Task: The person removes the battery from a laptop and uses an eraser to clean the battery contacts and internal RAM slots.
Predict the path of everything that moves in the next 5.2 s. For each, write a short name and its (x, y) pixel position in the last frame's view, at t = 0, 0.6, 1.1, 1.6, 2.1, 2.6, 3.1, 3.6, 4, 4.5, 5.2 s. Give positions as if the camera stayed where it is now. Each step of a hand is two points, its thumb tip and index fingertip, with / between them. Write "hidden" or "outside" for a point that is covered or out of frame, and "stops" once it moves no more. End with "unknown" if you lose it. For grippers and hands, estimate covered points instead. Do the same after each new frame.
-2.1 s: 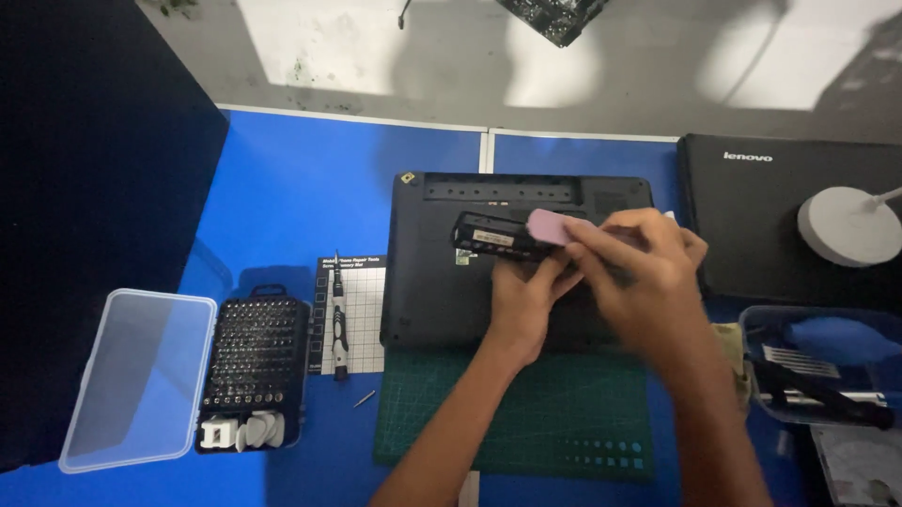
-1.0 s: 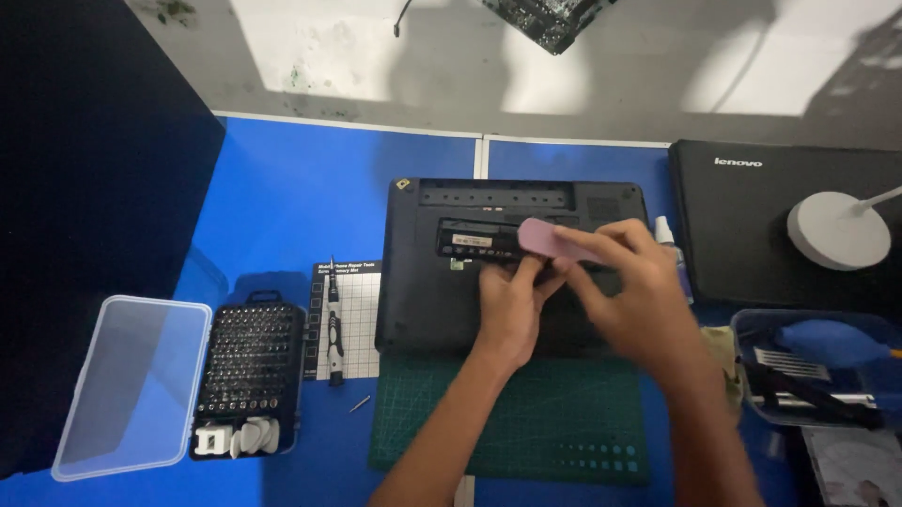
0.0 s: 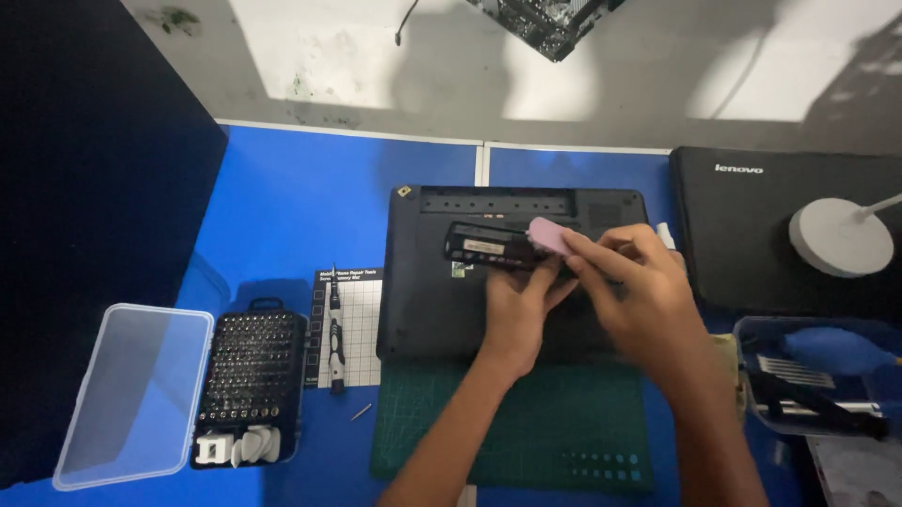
left hand: (566, 248)/(545, 230) (562, 253)/(546, 233) (550, 251)/(545, 242) (551, 247)/(539, 237) (551, 246)/(541, 239) (539, 242)/(535, 239) (540, 251)/(533, 239) (540, 252)/(523, 250) (538, 253)/(526, 240) stops
right hand: (578, 263)/(577, 237) (561, 271)/(550, 249) (581, 262)/(576, 240) (570, 272)/(563, 257) (565, 275)/(555, 257) (577, 271)/(564, 252) (580, 268)/(575, 252) (564, 278)/(566, 252) (567, 279)/(567, 251) (571, 273)/(572, 246) (569, 271)/(578, 253)

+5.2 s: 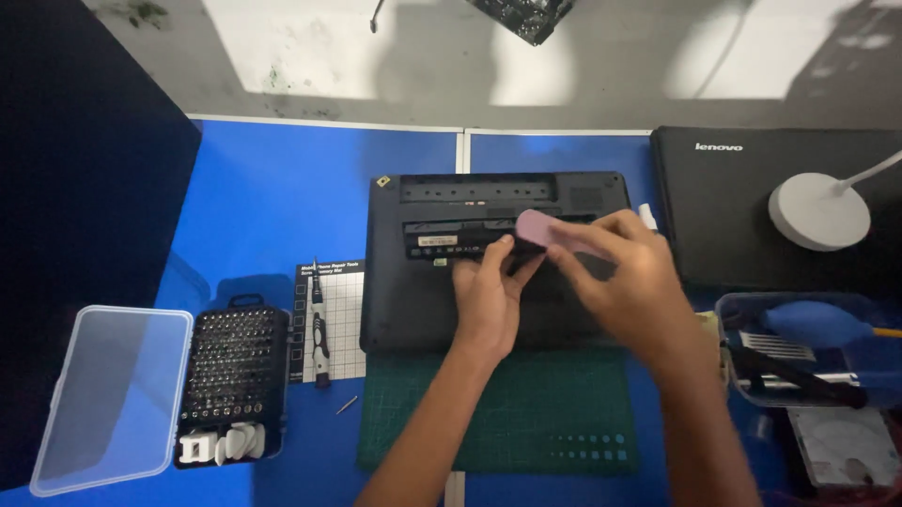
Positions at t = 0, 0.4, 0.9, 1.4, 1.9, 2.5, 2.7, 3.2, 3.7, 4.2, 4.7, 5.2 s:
pink cleaning brush: (564, 237) (570, 236) (564, 238) (581, 236) (585, 235) (563, 243) (587, 235) (573, 239) (607, 236) (612, 233) (582, 238) (550, 248)
right hand: (547, 252)/(556, 234) (555, 252)/(559, 232) (552, 253)/(553, 232) (567, 250)/(575, 233) (568, 248)/(577, 233) (549, 261)/(555, 240) (577, 247)/(581, 228) (560, 255)/(565, 236) (595, 241)/(603, 226) (602, 245)/(602, 223) (574, 256)/(576, 233) (536, 261)/(546, 242)

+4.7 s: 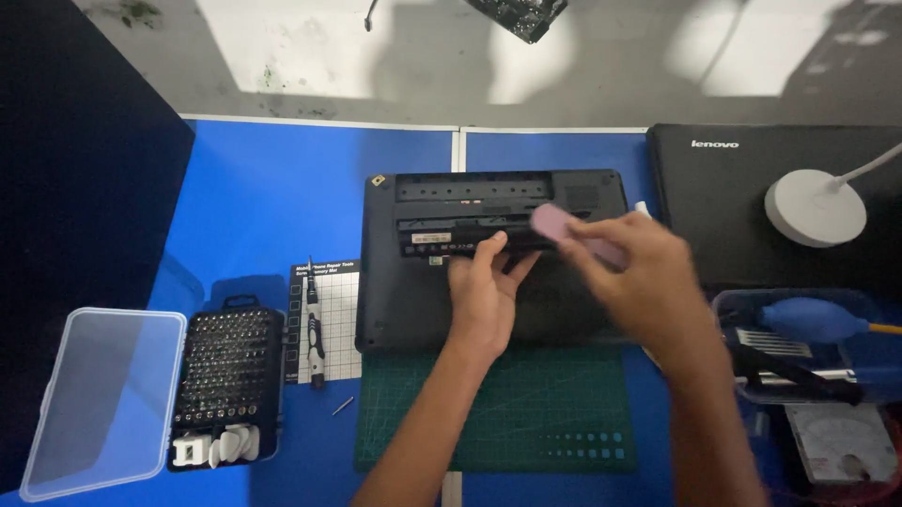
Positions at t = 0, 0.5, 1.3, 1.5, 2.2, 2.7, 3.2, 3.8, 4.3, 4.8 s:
pink cleaning brush: (578, 237) (545, 247) (572, 240) (610, 235) (583, 239) (609, 265) (592, 267) (609, 274) (617, 265) (609, 258)
right hand: (569, 255)/(571, 232) (531, 260)/(541, 241) (568, 257)/(567, 247) (601, 251)/(595, 242) (578, 255)/(579, 242) (603, 245)/(594, 260) (585, 241)/(599, 235) (596, 237)/(594, 262) (602, 227)/(604, 252) (583, 240)/(604, 246)

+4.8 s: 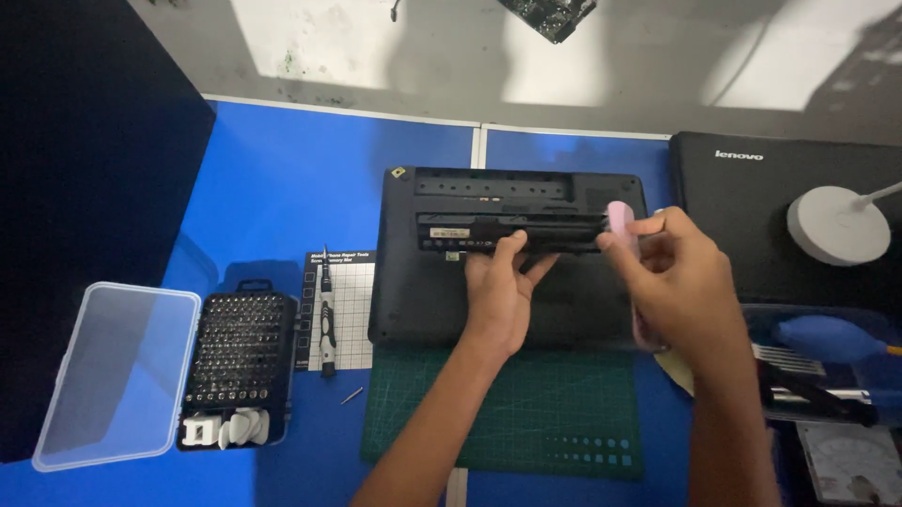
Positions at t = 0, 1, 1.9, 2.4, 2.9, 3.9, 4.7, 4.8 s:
pink cleaning brush: (631, 262) (613, 264) (622, 256) (590, 253) (599, 250) (570, 250) (625, 248) (605, 249)
left hand: (522, 234)/(514, 214) (524, 233)/(513, 213) (527, 235)/(517, 214) (526, 235)/(522, 230) (535, 228)/(520, 221) (524, 229)/(512, 231) (525, 234)/(517, 215) (523, 233)/(516, 217)
right hand: (606, 242)/(627, 250) (589, 248)/(613, 247) (596, 250)/(612, 251) (566, 259)/(583, 252) (572, 263)/(589, 245) (550, 267)/(561, 246) (605, 249)/(614, 237) (585, 250)/(594, 244)

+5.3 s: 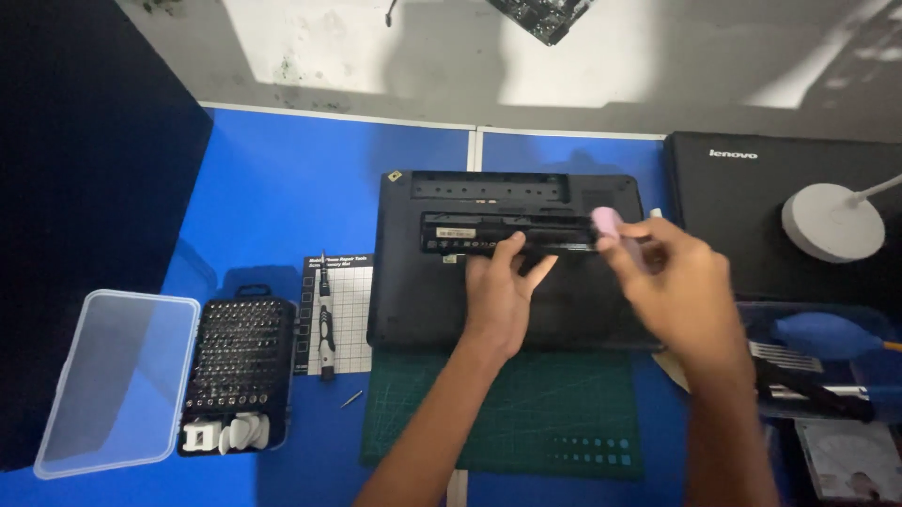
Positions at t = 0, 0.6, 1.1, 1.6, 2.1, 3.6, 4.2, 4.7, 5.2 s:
black laptop battery: (514, 232) (513, 234) (514, 229) (513, 231) (514, 232) (516, 230) (526, 225) (535, 234) (536, 231)
pink cleaning brush: (627, 249) (579, 252) (581, 239) (598, 243) (616, 247) (583, 243) (571, 241) (571, 240) (603, 230)
left hand: (528, 226)/(515, 224) (531, 226)/(517, 218) (524, 228)/(516, 220) (525, 234)/(518, 225) (517, 234)/(509, 217) (513, 242)/(517, 240) (525, 246)/(543, 231) (524, 249)/(552, 231) (509, 241)/(540, 218)
right hand: (606, 247)/(617, 237) (562, 257)/(565, 242) (565, 244)/(570, 229) (578, 251)/(582, 234) (601, 253)/(610, 239) (567, 254)/(570, 230) (557, 255)/(561, 223) (558, 255)/(560, 212) (591, 239)/(593, 239)

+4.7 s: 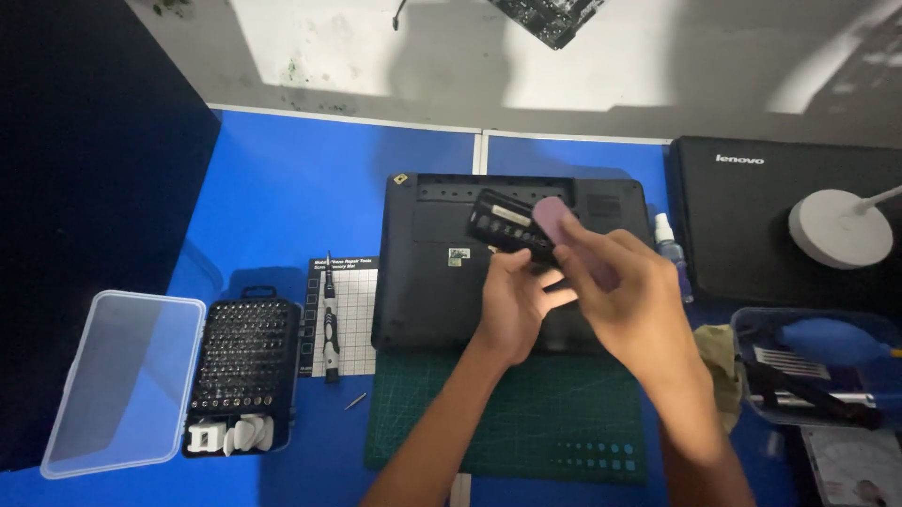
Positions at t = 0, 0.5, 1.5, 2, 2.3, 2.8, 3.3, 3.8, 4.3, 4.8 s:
black laptop battery: (541, 238) (541, 235) (546, 241) (543, 245) (535, 240) (520, 184) (508, 145) (503, 154) stops
pink cleaning brush: (576, 244) (609, 235) (613, 251) (613, 270) (604, 266) (580, 191) (549, 144) (544, 151) (564, 162) (586, 309)
left hand: (529, 253)/(557, 235) (515, 244)/(545, 222) (531, 257)/(545, 224) (535, 272)/(509, 240) (493, 280)/(465, 174) (496, 214)/(503, 159) (486, 171)/(484, 129) (500, 170)/(484, 147) (492, 191)/(482, 180) (497, 222)/(493, 200)
right hand: (564, 259)/(566, 216) (597, 243)/(599, 243) (581, 282)/(596, 230) (574, 293)/(590, 231) (572, 283)/(586, 221) (560, 221)/(557, 167) (529, 173)/(527, 133) (527, 175)/(524, 152) (558, 182)/(566, 149) (580, 332)/(573, 287)

